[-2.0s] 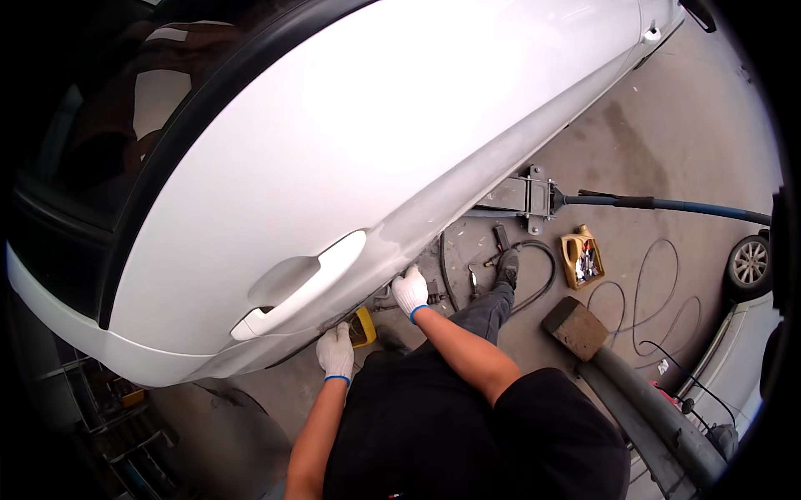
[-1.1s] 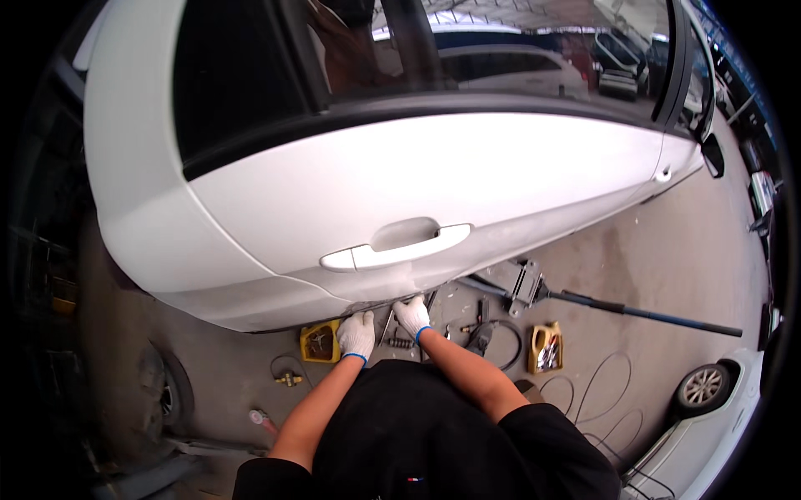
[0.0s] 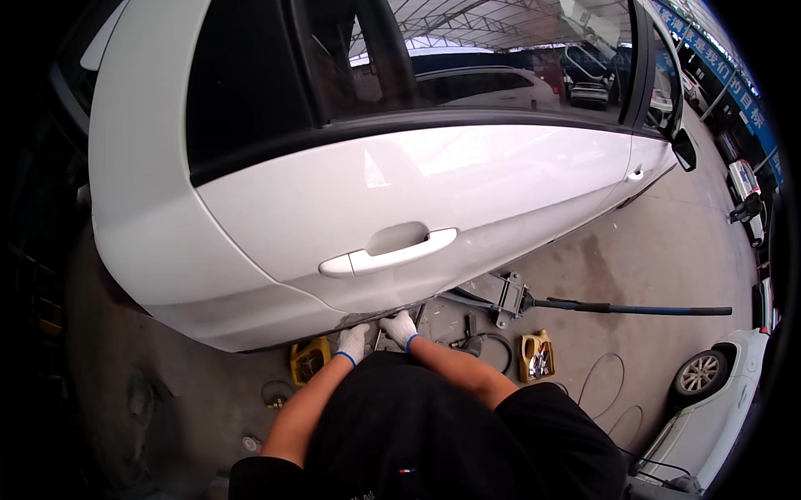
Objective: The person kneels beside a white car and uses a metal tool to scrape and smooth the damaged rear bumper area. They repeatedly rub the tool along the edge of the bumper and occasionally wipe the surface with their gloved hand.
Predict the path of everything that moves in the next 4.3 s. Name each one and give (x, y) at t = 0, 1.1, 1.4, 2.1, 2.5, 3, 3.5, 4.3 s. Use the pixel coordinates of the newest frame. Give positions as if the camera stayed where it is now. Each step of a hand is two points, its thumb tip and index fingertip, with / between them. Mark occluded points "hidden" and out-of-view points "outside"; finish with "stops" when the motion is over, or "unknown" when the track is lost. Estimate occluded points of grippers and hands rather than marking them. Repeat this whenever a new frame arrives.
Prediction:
left hand: (365, 324)/(366, 324) (353, 334)/(356, 330) (352, 330)/(356, 326) (352, 331)/(357, 328) (355, 330)/(359, 327) (345, 329)/(351, 335) (355, 326)/(356, 333) (356, 328)/(356, 334)
right hand: (378, 319)/(390, 318) (406, 321)/(407, 316) (401, 317)/(403, 312) (391, 314)/(398, 312) (394, 316)/(402, 315) (389, 310)/(400, 312) stops

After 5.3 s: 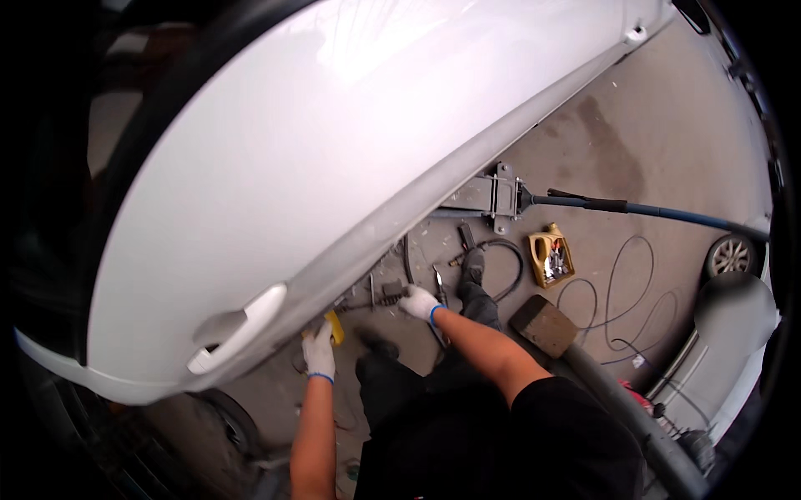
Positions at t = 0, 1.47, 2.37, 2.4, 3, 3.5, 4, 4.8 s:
black wheel arch trim: hidden (340, 288) (342, 295) (341, 296) (330, 302) (308, 315) (309, 311) (319, 300)
left hand: (326, 324)/(327, 323) (297, 335)/(299, 339) (324, 315)/(321, 328) (321, 317)/(317, 329) (329, 308)/(312, 326) (300, 326)/(275, 353) (318, 309)/(285, 348) (323, 307)/(285, 348)
right hand: (400, 299)/(404, 295) (379, 257)/(386, 257) (382, 258)/(391, 259) (381, 258)/(391, 259) (383, 257)/(395, 261) (386, 251)/(396, 253) (390, 243)/(400, 252) (385, 251)/(391, 257)

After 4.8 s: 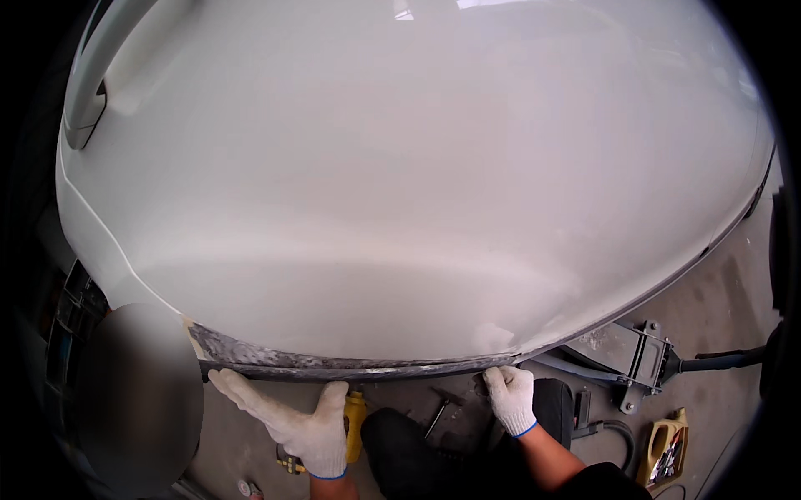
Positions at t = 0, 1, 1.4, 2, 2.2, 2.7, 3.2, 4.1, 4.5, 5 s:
black wheel arch trim: (344, 374) (339, 374) (357, 371) (356, 372) (345, 371) (348, 381) (344, 380) (311, 382) (338, 381) (337, 387)
left hand: (341, 380)/(223, 374) (303, 409)/(269, 391) (323, 383)/(314, 397) (329, 382)/(330, 393) (331, 382)/(333, 395) (335, 388)/(335, 399) (278, 387)/(239, 389) (298, 383)/(249, 391) (280, 390)/(241, 389) (264, 389)/(236, 390)
right hand: (486, 372)/(489, 386) (484, 370)/(488, 389) (476, 380)/(481, 394) (478, 369)/(485, 386) (479, 369)/(486, 387) (484, 373)/(493, 390) (482, 374)/(490, 390) (483, 373)/(491, 391) (468, 377)/(480, 395) (472, 378)/(478, 395)

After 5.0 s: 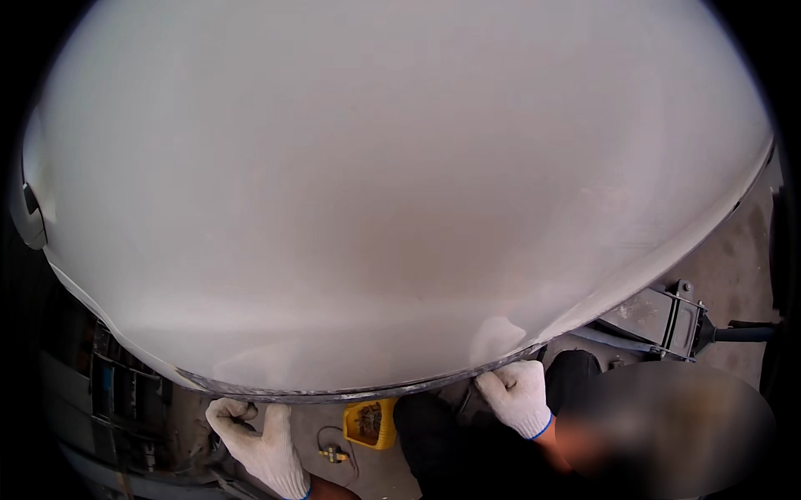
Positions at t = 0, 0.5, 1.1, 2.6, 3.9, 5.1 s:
black wheel arch trim: (338, 397) (337, 383) (320, 376) (301, 317) (275, 364) (323, 394)
left hand: (267, 406)/(241, 411) (276, 401)/(257, 406) (318, 400)/(297, 402) (234, 407)/(216, 405) (311, 381)/(223, 359) (209, 389)/(155, 373)
right hand: (485, 374)/(494, 390) (476, 363)/(490, 385) (460, 382)/(474, 386) (531, 317)/(530, 338) (513, 346)/(524, 373) (471, 374)/(484, 395)

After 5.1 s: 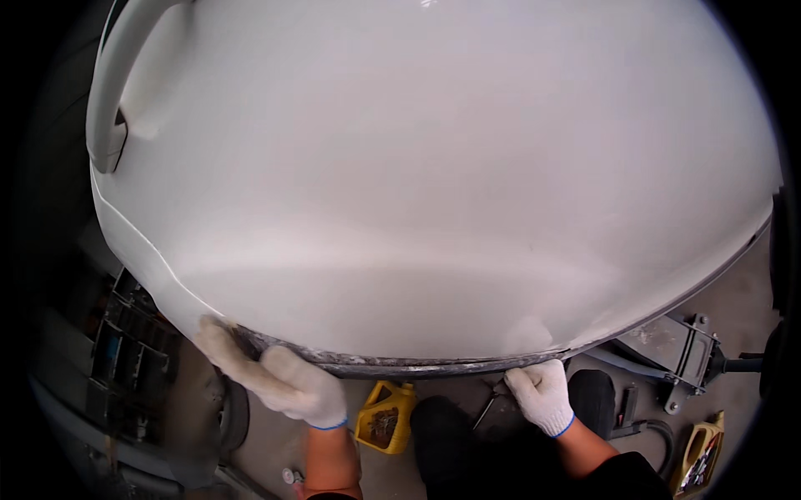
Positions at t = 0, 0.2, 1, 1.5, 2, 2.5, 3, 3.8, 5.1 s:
black wheel arch trim: (376, 372) (389, 375) (444, 379) (385, 384) (365, 393) (368, 378) (363, 369) (345, 352) (363, 354)
left hand: (261, 355)/(206, 331) (288, 361)/(229, 333) (436, 357)/(369, 345) (224, 356)/(195, 332) (175, 347)/(168, 333) (189, 335)/(168, 323) (202, 335)/(169, 321) (437, 408)/(402, 395) (354, 354)/(359, 338)
right hand: (507, 372)/(516, 394) (502, 381)/(508, 399) (482, 384)/(483, 385) (485, 379)/(490, 389) (492, 381)/(491, 386) (511, 375)/(521, 397) (512, 367)/(522, 390) (535, 345)/(528, 375) (525, 367)/(540, 375)

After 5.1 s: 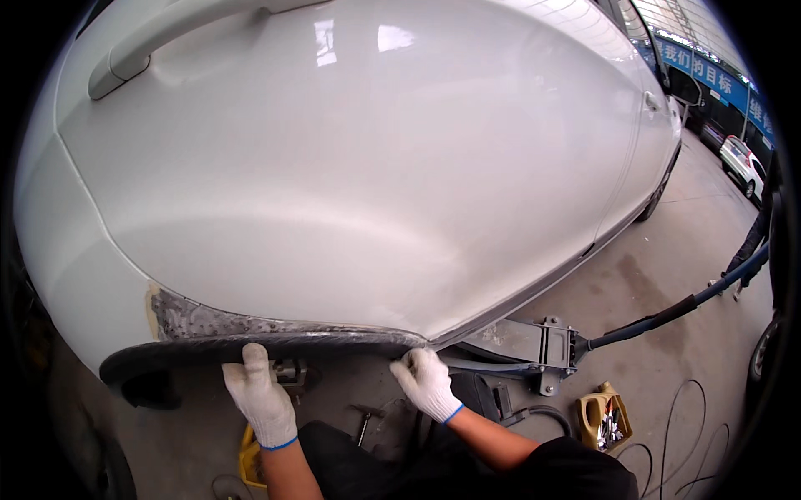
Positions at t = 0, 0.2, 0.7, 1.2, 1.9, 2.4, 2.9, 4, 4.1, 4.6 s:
black wheel arch trim: (257, 343) (260, 342) (269, 349) (288, 354) (298, 349) (293, 353) (296, 351) (237, 366) (243, 366) (249, 372)
left hand: (247, 347)/(246, 337) (239, 346)/(239, 326) (237, 346)/(235, 319) (277, 348)/(271, 339) (307, 340)/(313, 341) (318, 342)/(311, 336) (326, 345)/(315, 336) (175, 396)/(140, 395) (190, 396)/(137, 391) (241, 373)/(162, 362)
right hand: (393, 362)/(408, 369) (393, 357)/(404, 366) (391, 374)/(402, 373) (383, 365)/(398, 368) (383, 364)/(401, 371) (386, 364)/(401, 369) (386, 363)/(408, 366) (400, 361)/(423, 355) (403, 362)/(426, 356) (402, 369)/(419, 362)

